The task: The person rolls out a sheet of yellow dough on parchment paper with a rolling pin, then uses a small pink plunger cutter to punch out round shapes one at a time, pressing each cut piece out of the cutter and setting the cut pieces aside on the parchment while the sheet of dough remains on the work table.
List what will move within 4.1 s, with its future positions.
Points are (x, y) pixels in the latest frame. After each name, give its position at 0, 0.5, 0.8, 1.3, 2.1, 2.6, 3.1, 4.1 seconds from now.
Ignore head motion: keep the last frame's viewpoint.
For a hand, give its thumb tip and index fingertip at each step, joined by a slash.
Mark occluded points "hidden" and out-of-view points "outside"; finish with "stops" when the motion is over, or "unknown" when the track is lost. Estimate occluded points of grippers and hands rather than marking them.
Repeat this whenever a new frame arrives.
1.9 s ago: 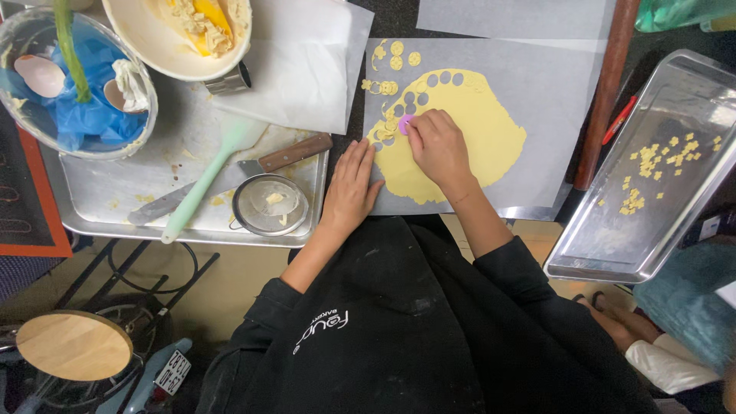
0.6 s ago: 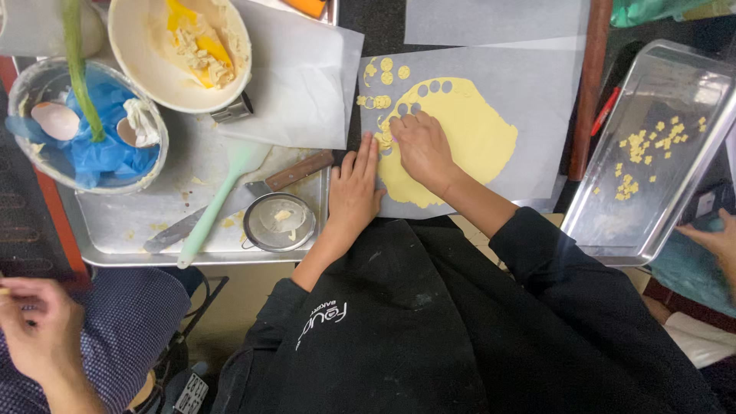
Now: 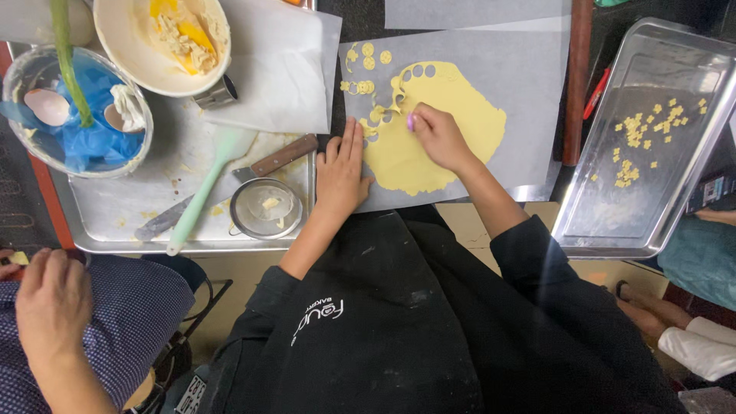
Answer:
small pink plunger cutter: (412, 122) (418, 139) (415, 141) (416, 127) (378, 126) (396, 127) (399, 133) (401, 137)
left hand: (368, 185)/(356, 125) (414, 149)/(410, 131) (407, 142)/(404, 138) (370, 112)/(373, 104) (362, 180)/(359, 151) (369, 136)/(369, 128) (375, 133)/(372, 129) (376, 131)/(372, 126)
right hand: (412, 119)/(412, 127) (417, 137)/(409, 141) (418, 139)/(413, 145) (414, 124)/(415, 135) (380, 129)/(386, 128) (397, 124)/(407, 130) (398, 130)/(407, 136) (401, 134)/(410, 142)

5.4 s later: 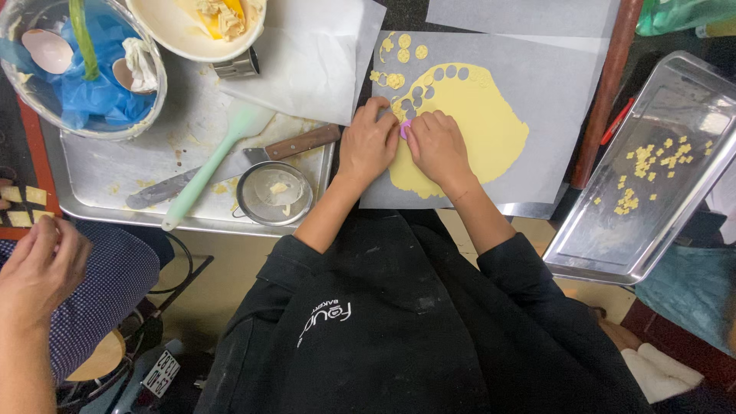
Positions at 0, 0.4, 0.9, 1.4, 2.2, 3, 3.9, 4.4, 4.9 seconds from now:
small pink plunger cutter: (405, 129) (401, 127) hidden hidden (443, 150) (445, 140) (443, 145) stops
left hand: (395, 129)/(393, 124) (393, 129)/(391, 125) (386, 135)/(388, 123) (389, 166)/(379, 110) (437, 166)/(436, 144) (445, 153)/(448, 137) (446, 157)/(446, 144) (443, 154)/(444, 139) (439, 148)/(440, 139)
right hand: (407, 130)/(413, 133) (403, 129)/(408, 129) (407, 135)/(406, 132) (401, 131)/(405, 131) (443, 146)/(432, 150) (446, 138)/(438, 142) (445, 141)/(438, 149) stops

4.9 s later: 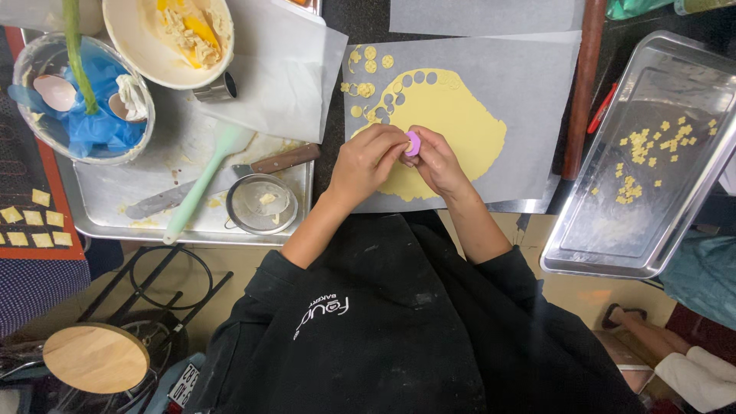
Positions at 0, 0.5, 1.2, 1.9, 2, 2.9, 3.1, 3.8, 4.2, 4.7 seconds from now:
small pink plunger cutter: (412, 144) (423, 133) (388, 154) (362, 157) (363, 157) (372, 160) (392, 156) (408, 154) (421, 152) (417, 158)
left hand: (404, 146)/(404, 137) (385, 124)/(383, 119) (358, 172)/(356, 158) (350, 187)/(352, 167) (352, 184)/(350, 163) (353, 187)/(348, 159) (356, 191)/(348, 160) (375, 146)/(370, 137) (356, 135)/(355, 128) (407, 176)/(409, 159)
right hand: (413, 140)/(409, 149) (426, 128)/(423, 141) (390, 156)/(394, 157) (367, 159)/(372, 158) (369, 161)/(373, 159) (374, 159)/(377, 161) (395, 149)/(397, 161) (409, 149)/(407, 160) (424, 146)/(421, 158) (418, 151)/(408, 153)

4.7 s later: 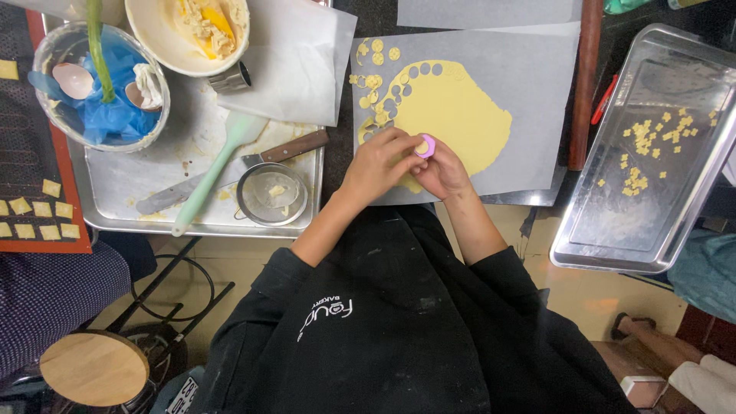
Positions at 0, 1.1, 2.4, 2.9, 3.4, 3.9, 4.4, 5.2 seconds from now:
small pink plunger cutter: (425, 146) (401, 145) (379, 139) (380, 143) (377, 143) (405, 135) (416, 144) (414, 138)
left hand: (418, 159)/(420, 141) (369, 146)/(365, 143) (370, 169)/(363, 131) (369, 170)/(362, 133) (369, 170)/(359, 134) (368, 171)/(357, 133) (406, 157)/(403, 137) (410, 154)/(404, 136)
right hand: (426, 139)/(417, 142) (401, 144)/(410, 151) (383, 142)/(389, 144) (386, 151)/(388, 144) (384, 145)/(386, 142) (404, 133)/(404, 143) (414, 142)/(404, 148) (417, 136)/(404, 142)

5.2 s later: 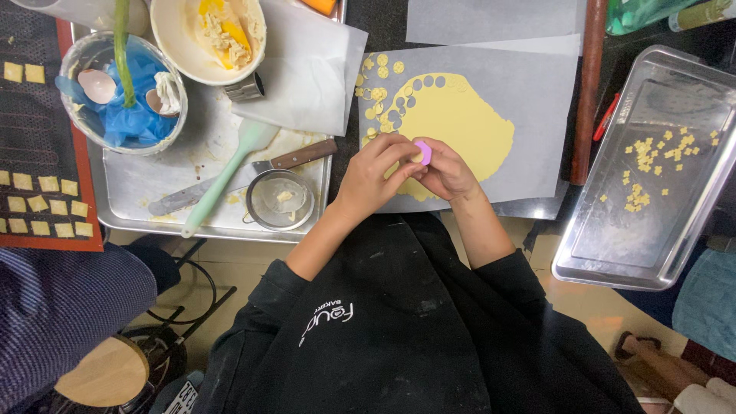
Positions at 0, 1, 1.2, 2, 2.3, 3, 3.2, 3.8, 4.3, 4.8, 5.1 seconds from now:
small pink plunger cutter: (422, 152) (408, 146) (405, 145) (396, 147) (394, 145) (395, 147) (398, 145) (396, 151) (399, 148) (396, 153) (401, 147)
round yellow dough cutout: (416, 156) (401, 149) (398, 149) (389, 152) (386, 150) (387, 151) (392, 150) (389, 156) (393, 152) (390, 156) (395, 149)
left hand: (419, 168)/(414, 150) (405, 158)/(395, 144) (402, 158)/(393, 140) (391, 162)/(380, 145) (389, 162)/(380, 146) (390, 162)/(382, 143) (387, 160)/(387, 139) (386, 165)/(383, 154) (390, 162)/(392, 144) (385, 155)/(386, 145) (386, 152)/(386, 145)
right hand: (425, 150)/(413, 155) (412, 143)/(396, 148) (409, 141)/(391, 144) (400, 143)/(383, 147) (398, 142)/(386, 149) (400, 143)/(383, 148) (401, 141)/(386, 147) (399, 149)/(386, 154) (402, 145)/(391, 150) (400, 148)/(385, 155) (405, 141)/(397, 153)

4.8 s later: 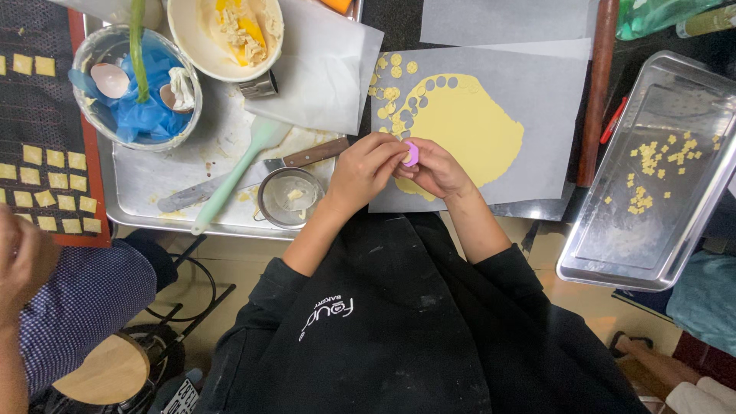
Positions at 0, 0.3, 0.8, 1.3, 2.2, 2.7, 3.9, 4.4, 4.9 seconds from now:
small pink plunger cutter: (411, 154) (415, 148) (440, 145) (448, 148) (421, 147) (408, 143) (403, 151) (434, 145) (442, 157)
left hand: (402, 156)/(404, 145) (403, 153)/(404, 146) (401, 110)/(403, 101) (372, 116)/(378, 105) (384, 186)/(383, 157) (384, 185)/(383, 154) (381, 178)/(393, 149) (381, 178)/(393, 151) (441, 169)/(438, 148)
right hand: (414, 149)/(399, 156) (419, 142)/(411, 154) (442, 142)/(441, 153) (449, 145)/(455, 154) (423, 149)/(431, 151) (409, 146)/(418, 149) (410, 155)/(409, 150) (434, 141)/(432, 154) (443, 153)/(433, 162)

